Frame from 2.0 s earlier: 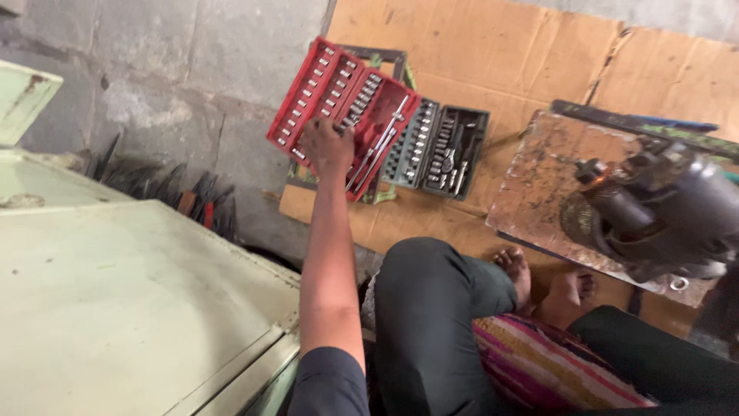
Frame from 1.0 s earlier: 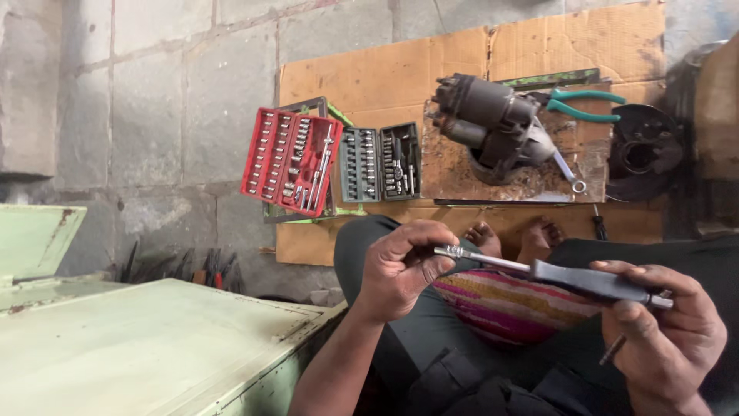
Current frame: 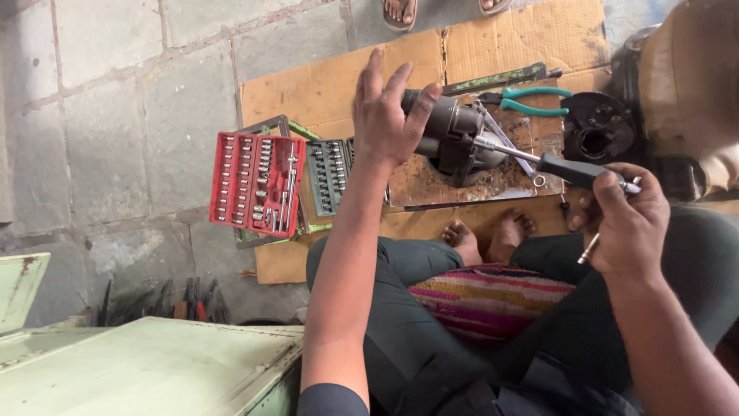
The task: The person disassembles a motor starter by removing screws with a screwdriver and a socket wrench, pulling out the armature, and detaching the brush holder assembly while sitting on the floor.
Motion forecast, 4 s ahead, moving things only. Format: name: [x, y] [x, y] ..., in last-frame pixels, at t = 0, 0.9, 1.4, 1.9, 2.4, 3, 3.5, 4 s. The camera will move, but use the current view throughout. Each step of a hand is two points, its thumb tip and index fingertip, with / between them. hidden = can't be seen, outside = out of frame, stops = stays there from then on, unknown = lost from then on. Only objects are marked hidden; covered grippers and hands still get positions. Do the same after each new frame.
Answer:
starter motor: [445, 133] [439, 136] [442, 134] [447, 139] [445, 139] [446, 138] [444, 143] [432, 159]
black-handled socket driver: [560, 168] [542, 171] [542, 145] [561, 146] [543, 128] [545, 117] [538, 131] [536, 119]
chrome bit socket: [484, 143] [472, 152] [470, 139] [484, 135] [471, 117] [471, 117] [466, 123] [470, 113]
thin chrome extension bar: [596, 240] [583, 244] [607, 200] [632, 155] [586, 189] hidden hidden hidden
left hand: [433, 94]/[406, 70] [432, 95]/[424, 100] [421, 94]/[417, 107] [422, 92]/[415, 101] [421, 92]/[412, 100] [422, 93]/[414, 101] [417, 98]/[412, 106] [400, 115]/[397, 122]
right hand: [606, 175]/[606, 171] [592, 165]/[577, 173] [575, 153]/[595, 157] [619, 146]/[614, 149] [598, 117]/[585, 127] [596, 105]/[597, 116] [589, 120]/[589, 129] [626, 107]/[594, 110]

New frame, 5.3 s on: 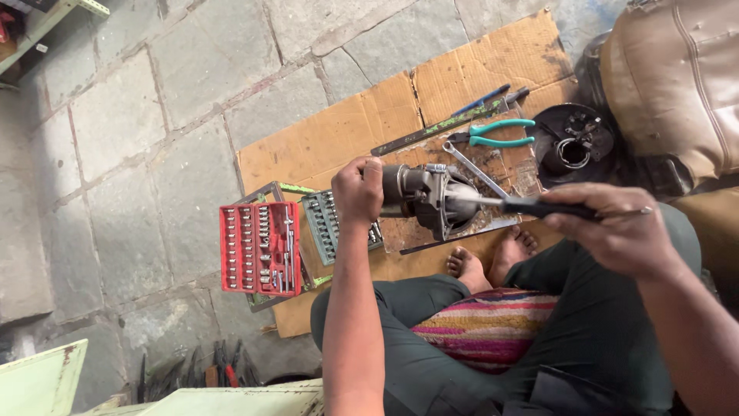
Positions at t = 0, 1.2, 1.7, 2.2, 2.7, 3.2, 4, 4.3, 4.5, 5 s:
black-handled socket driver: [525, 207] [514, 174] [531, 196] [519, 203] [519, 203] [530, 199] [525, 202] [526, 204] [521, 209] [523, 217]
chrome bit socket: [457, 196] [439, 175] [453, 195] [439, 201] [439, 198] [451, 191] [449, 194] [448, 196] [445, 194] [450, 200]
thin chrome extension bar: [629, 211] [588, 115] [628, 140] [583, 152] [597, 253] [606, 255] [568, 197] [609, 168] [606, 178] [587, 297]
left hand: [374, 159]/[378, 163] [383, 167]/[383, 168] [379, 166]/[381, 167] [381, 165]/[380, 165] [382, 164]/[381, 165] [432, 180]/[393, 163] [425, 176]/[395, 160] [424, 176]/[395, 161] [422, 174]/[395, 163] [425, 175]/[397, 157]
right hand: [549, 219]/[549, 193] [544, 157]/[531, 164] [570, 183]/[557, 183] [545, 188]/[533, 198] [557, 233]/[531, 173] [596, 221]/[550, 177] [589, 212]/[567, 193] [596, 211]/[624, 145] [591, 217]/[586, 170] [562, 238]/[548, 207]

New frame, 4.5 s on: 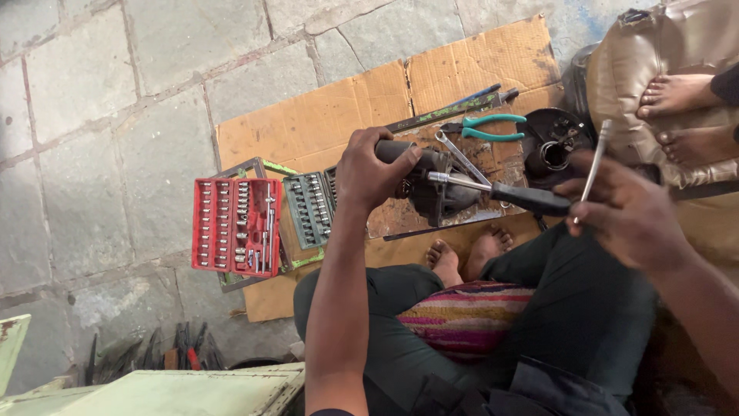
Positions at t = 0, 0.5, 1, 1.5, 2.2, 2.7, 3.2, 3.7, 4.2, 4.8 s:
black-handled socket driver: [510, 195] [512, 202] [515, 173] [522, 172] [515, 182] [519, 201] [518, 200] [515, 206] [514, 205] [512, 214]
chrome bit socket: [438, 177] [443, 183] [438, 172] [447, 176] [442, 175] [446, 187] [445, 187] [446, 191] stops
thin chrome extension bar: [593, 168] [570, 278] [604, 216] [621, 199] [578, 104] [546, 36] stops
left hand: [418, 154]/[390, 142] [421, 155]/[392, 137] [416, 149]/[390, 136] [424, 154]/[396, 139] [420, 154]/[392, 140] [427, 162]/[398, 145] [426, 161]/[397, 143] [425, 164]/[396, 145] [429, 161]/[398, 142] [431, 165]/[402, 143]
right hand: [576, 205]/[573, 160] [548, 224]/[537, 193] [581, 173]/[541, 156] [583, 159]/[583, 154] [547, 184]/[540, 176] [538, 224]/[524, 188] [535, 224]/[517, 186] [527, 223]/[512, 189] [522, 211]/[504, 191] [516, 220]/[497, 211]

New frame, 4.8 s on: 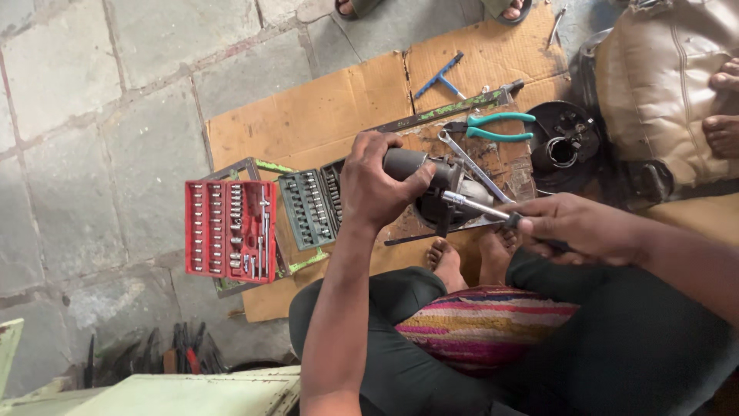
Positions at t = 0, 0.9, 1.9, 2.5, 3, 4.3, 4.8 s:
black-handled socket driver: [516, 221] [522, 232] [528, 222] [532, 216] [543, 212] [528, 181] [533, 185]
chrome bit socket: [453, 198] [460, 204] [462, 203] [462, 203] [481, 188] [464, 169] [467, 167]
right hand: [521, 228]/[501, 218] [522, 238]/[503, 218] [534, 248]/[521, 219] [546, 234]/[542, 204] [553, 228]/[547, 207] [529, 189]/[531, 170] [508, 190]/[517, 184]

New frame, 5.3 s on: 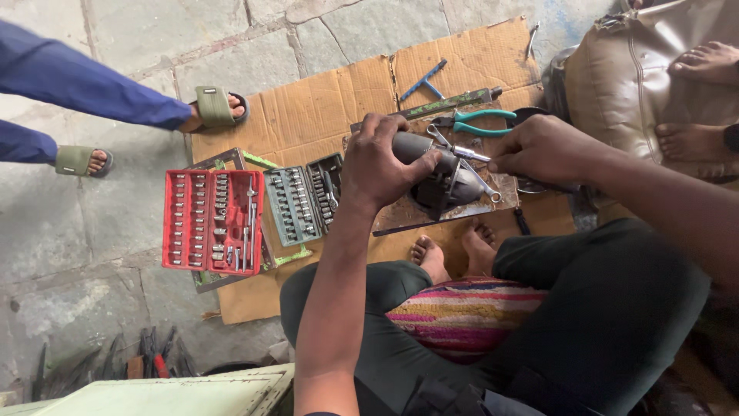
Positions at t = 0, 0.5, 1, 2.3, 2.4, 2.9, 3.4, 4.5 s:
black-handled socket driver: [520, 172] [520, 171] [524, 174] [529, 175] [532, 174] [532, 172] [529, 177] [538, 175]
right hand: [492, 168]/[500, 162] [487, 170]/[494, 162] [493, 170]/[487, 162] [490, 176]/[488, 160] [490, 177]/[496, 160] [494, 173]/[492, 162] [494, 174]/[488, 164] [490, 187]/[503, 166]

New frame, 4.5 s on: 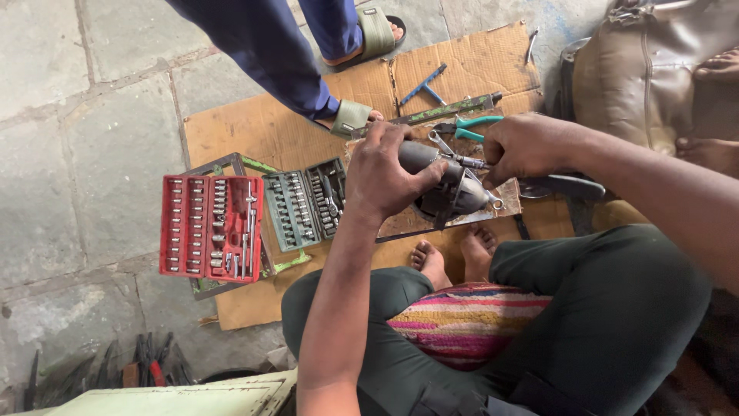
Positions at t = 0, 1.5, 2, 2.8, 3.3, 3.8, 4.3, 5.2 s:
black-handled socket driver: [536, 177] [611, 129] [599, 131] [561, 163] [525, 152] [470, 160] stops
chrome bit socket: [471, 163] [556, 126] [544, 129] [526, 118] [512, 109] [443, 131] stops
left hand: [443, 168]/[407, 132] [440, 169]/[408, 137] [441, 174]/[408, 141] [441, 185]/[406, 145] [447, 172]/[413, 136] [444, 168]/[411, 137] stops
right hand: [488, 188]/[500, 167] [573, 131]/[573, 130] [552, 134]/[559, 125] [527, 150]/[530, 147] [518, 104]/[522, 95] [454, 194]/[465, 189] [453, 199]/[467, 185] [450, 198]/[463, 184]

